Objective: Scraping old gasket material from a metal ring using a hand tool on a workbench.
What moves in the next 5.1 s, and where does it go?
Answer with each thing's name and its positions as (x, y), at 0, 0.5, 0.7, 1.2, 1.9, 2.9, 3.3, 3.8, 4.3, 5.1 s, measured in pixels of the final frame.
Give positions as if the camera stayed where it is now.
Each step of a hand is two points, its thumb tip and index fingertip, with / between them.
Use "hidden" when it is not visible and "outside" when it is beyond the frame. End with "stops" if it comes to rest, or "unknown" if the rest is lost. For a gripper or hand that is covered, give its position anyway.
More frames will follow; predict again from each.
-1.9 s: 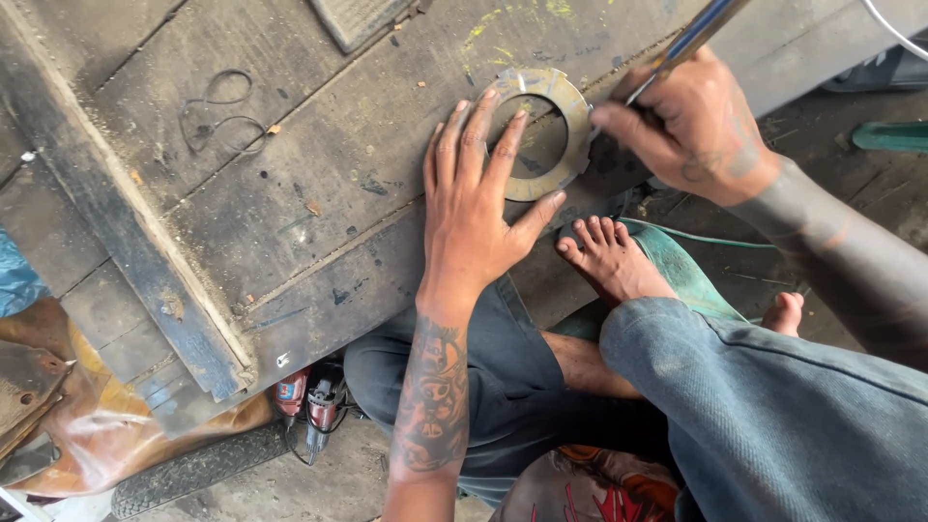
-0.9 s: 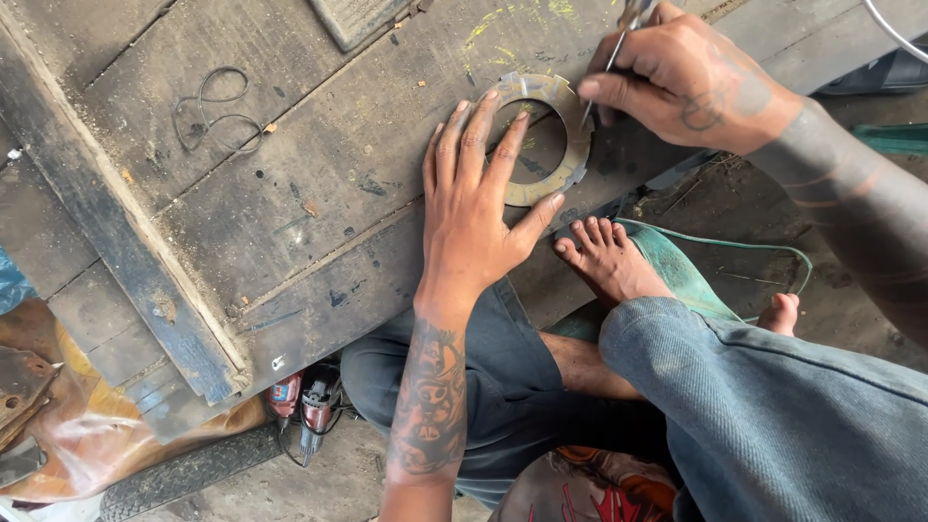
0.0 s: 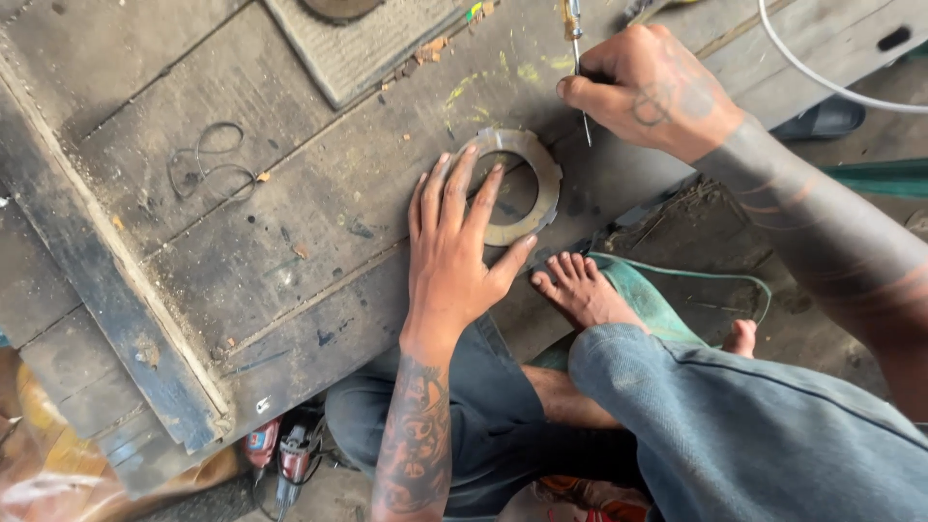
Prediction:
tabbed metal clutch ring: (503, 187) (502, 190) (518, 204) (529, 210) (529, 209) (526, 210) (527, 214) stops
thin screwdriver with blue handle: (577, 55) outside stops
yellow wire brush: hidden outside (671, 4) (681, 199) (683, 191) (679, 205) (682, 203) (685, 202) (687, 194) (682, 209)
left hand: (532, 234)/(505, 166) (526, 241)/(505, 170) (529, 257)/(526, 178) (560, 262)/(520, 172) (555, 260)/(521, 175) (556, 260)/(520, 175) (550, 264)/(518, 179) (548, 270)/(518, 186) (545, 278)/(515, 188) (551, 269)/(509, 181)
right hand: (565, 83)/(630, 92) (674, 38)/outside (636, 68)/(625, 50) (618, 203)/(602, 171) (604, 206)/(592, 189) (603, 221)/(586, 202) (605, 216)/(587, 195) (607, 216)/(596, 203) (608, 207)/(605, 188) (606, 210)/(593, 196)

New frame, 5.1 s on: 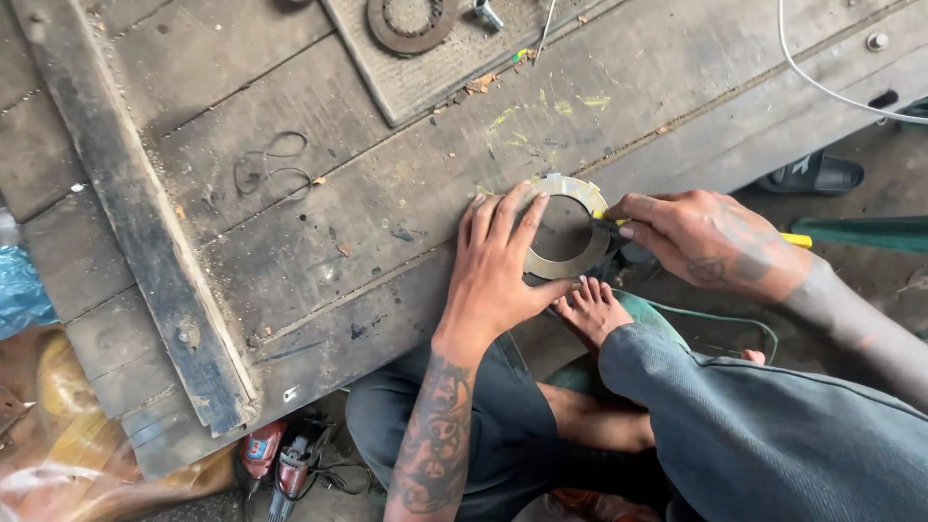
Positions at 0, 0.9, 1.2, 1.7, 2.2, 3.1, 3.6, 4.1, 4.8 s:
yellow wire brush: (700, 228) (694, 234) (681, 260) (679, 261) (678, 262) (676, 261) (699, 239) (673, 257) (683, 240)
right hand: (630, 225)/(618, 213) (632, 227)/(617, 212) (616, 250)/(599, 227) (620, 252)/(602, 227) (617, 251)/(601, 226) (622, 253)/(599, 229) (638, 251)/(641, 234) (619, 273)/(608, 262) (619, 236)/(621, 234)

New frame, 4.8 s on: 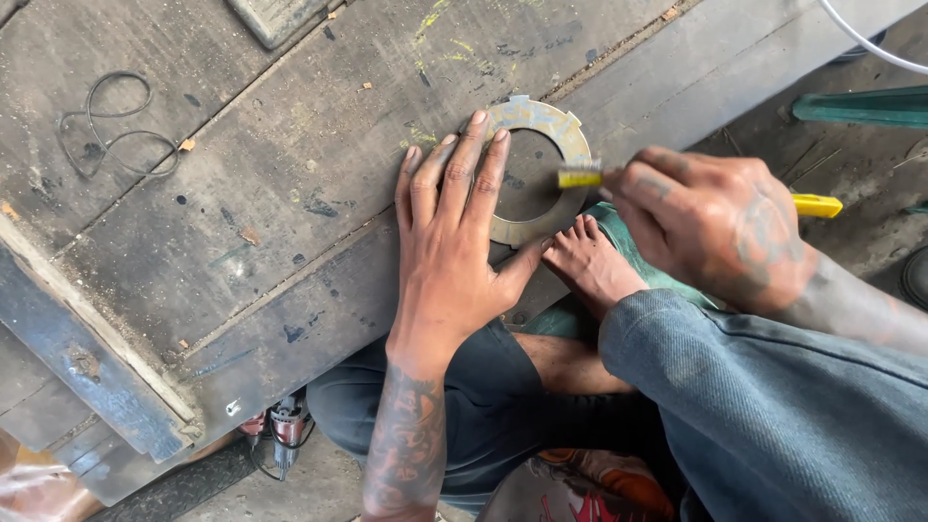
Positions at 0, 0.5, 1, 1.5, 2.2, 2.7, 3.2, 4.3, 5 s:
tabbed metal clutch ring: (521, 173) (519, 174) (524, 174) (527, 174) (523, 180) (520, 179) (516, 174) (512, 175) (516, 212)
yellow wire brush: (699, 191) (703, 176) (697, 125) (722, 150) (690, 110) (690, 85) (633, 79) (717, 70) (806, 236)
left hand: (554, 232)/(505, 133) (550, 233)/(507, 136) (549, 237)/(509, 139) (550, 236)/(508, 138) (553, 237)/(467, 131) (554, 239)/(468, 131) (551, 237)/(465, 129) (546, 233)/(459, 127) (531, 244)/(468, 130)
right hand: (612, 190)/(613, 185) (610, 181)/(625, 178) (605, 139)/(624, 138) (612, 160)/(630, 154) (579, 120)/(599, 120) (584, 113)/(581, 120) (551, 103)/(561, 107) (601, 105)/(616, 113) (747, 243)/(754, 241)

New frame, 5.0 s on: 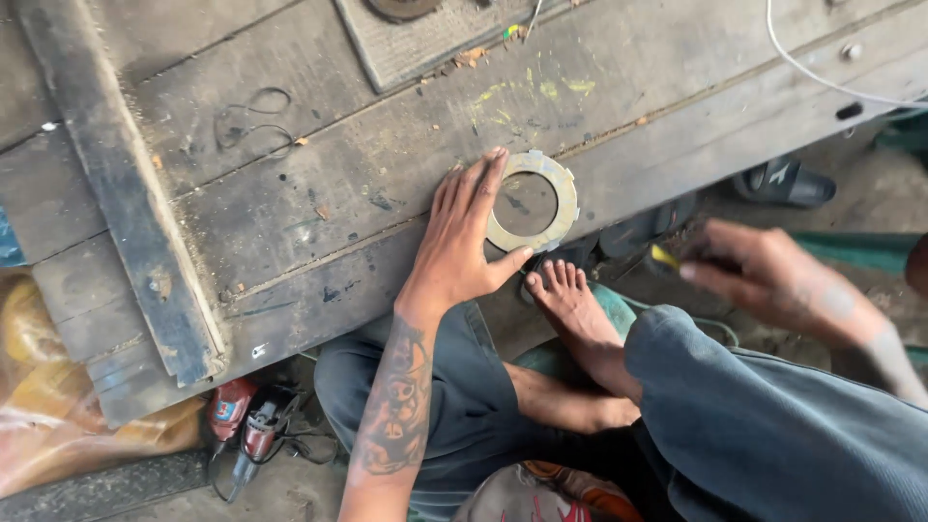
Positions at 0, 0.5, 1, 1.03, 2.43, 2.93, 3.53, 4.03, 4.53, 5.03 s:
tabbed metal clutch ring: (526, 203) (533, 218) (534, 229) (533, 231) (548, 262) (548, 262) (548, 262) (534, 213) (529, 207) (537, 203)
yellow wire brush: (725, 277) outside outside outside outside (855, 373) (855, 316) (648, 230) (603, 212) (593, 213)
left hand: (531, 247)/(504, 155) (520, 221)/(504, 164) (510, 218)/(486, 186) (509, 216)/(486, 184) unknown

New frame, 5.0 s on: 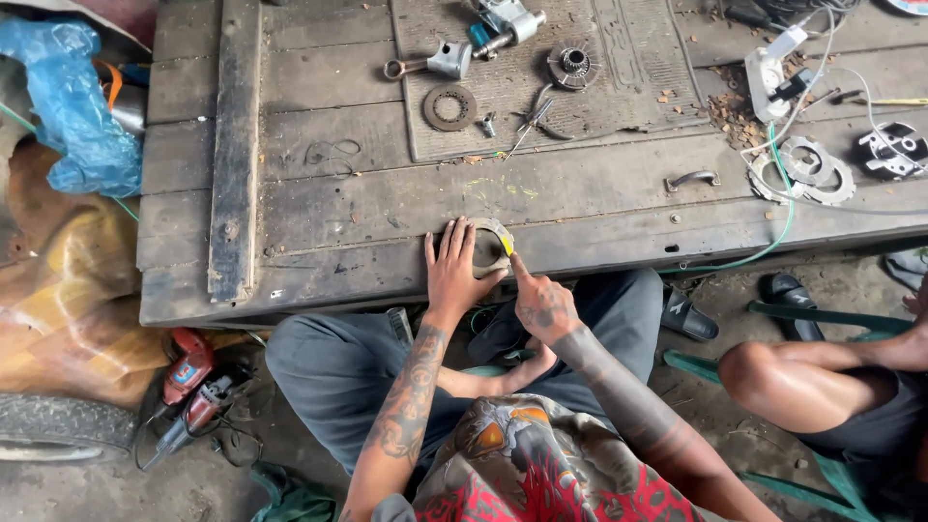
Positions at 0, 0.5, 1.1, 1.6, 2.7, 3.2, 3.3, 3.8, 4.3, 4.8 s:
yellow wire brush: (518, 267) (514, 272) (521, 277) (519, 260) (485, 259) (486, 261) (496, 246) (493, 251) (491, 250) (485, 254)
left hand: (507, 274)/(472, 224) (504, 276)/(473, 227) (501, 275)/(471, 228) (502, 275)/(471, 229) (486, 271)/(446, 218) (489, 277)/(445, 223) (493, 277)/(444, 224) (496, 280)/(447, 227) (491, 281)/(447, 226) (486, 281)/(443, 226)
right hand: (524, 296)/(516, 250) (517, 294)/(508, 244) (527, 305)/(516, 258) (523, 298)/(513, 249) (487, 268)/(474, 230) (494, 271)/(473, 239) (499, 266)/(481, 235) (500, 269)/(484, 242) (498, 272)/(479, 242) (488, 271)/(473, 246)

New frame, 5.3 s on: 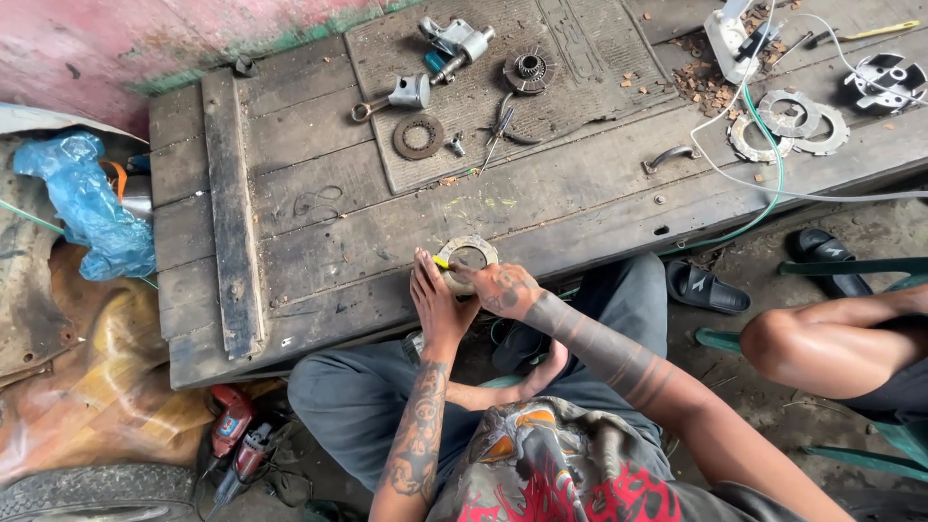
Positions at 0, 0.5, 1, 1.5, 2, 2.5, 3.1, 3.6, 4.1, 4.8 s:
yellow wire brush: (467, 273) (470, 274) (462, 277) (467, 268) (464, 275) (463, 273) (470, 257) (472, 254) (467, 257) (464, 280)
right hand: (474, 289)/(453, 272) (470, 285)/(457, 273) (468, 283)/(455, 272) (469, 274)/(457, 262) (462, 275)/(448, 267) (462, 275)/(453, 263) (462, 266)/(451, 253) (467, 266)/(453, 250) (460, 269)/(451, 257) (461, 290)/(457, 281)

